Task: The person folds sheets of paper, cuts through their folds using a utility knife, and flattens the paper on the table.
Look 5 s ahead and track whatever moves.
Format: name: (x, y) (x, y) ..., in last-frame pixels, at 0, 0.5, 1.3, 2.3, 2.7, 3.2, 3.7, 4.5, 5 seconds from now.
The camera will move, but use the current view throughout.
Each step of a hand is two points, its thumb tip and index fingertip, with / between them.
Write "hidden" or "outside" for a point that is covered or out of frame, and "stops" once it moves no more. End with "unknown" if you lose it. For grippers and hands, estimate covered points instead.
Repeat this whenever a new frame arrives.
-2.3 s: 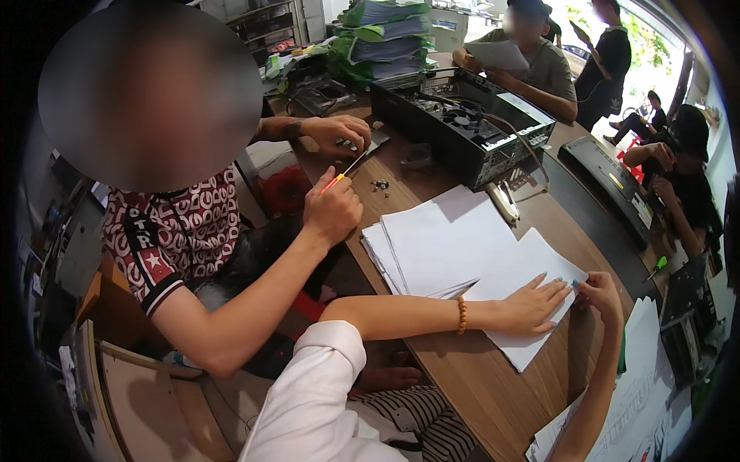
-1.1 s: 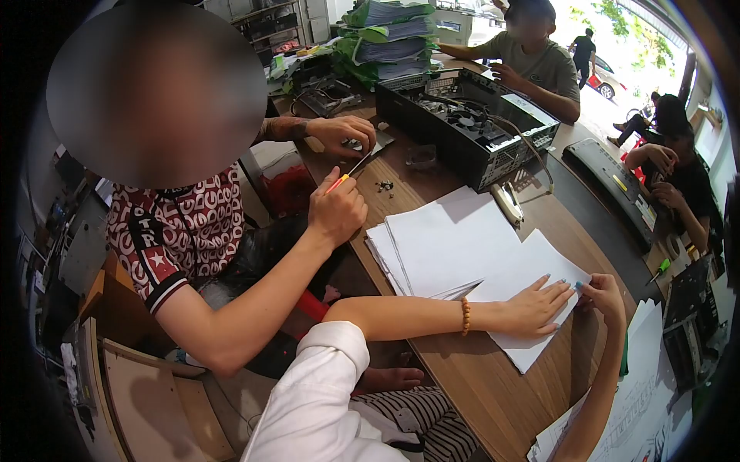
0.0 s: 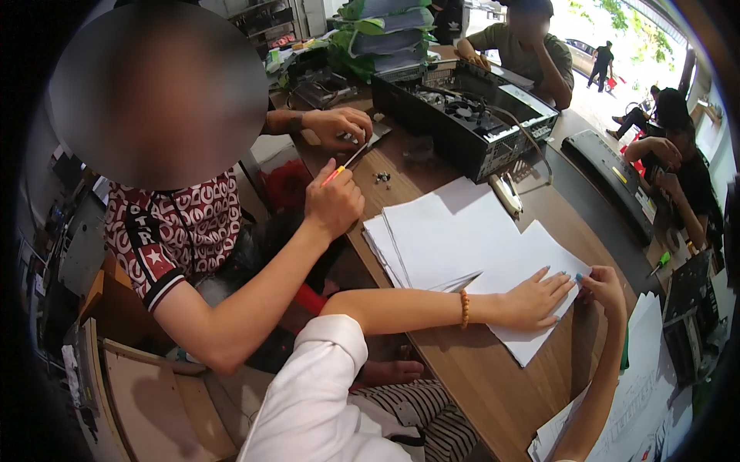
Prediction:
white sheet of paper: (533, 282) (533, 282) (533, 281) (534, 281) (556, 272) (643, 188) (640, 191) (566, 188) (478, 224)
right hand: (579, 275)/(580, 282) (579, 275)/(580, 281) (581, 273)/(584, 279) (581, 274)/(581, 265) (611, 266)/(612, 258) (662, 257)/(661, 250) (664, 257)/(663, 252) (624, 230)/(620, 227) (541, 229)/(540, 237)

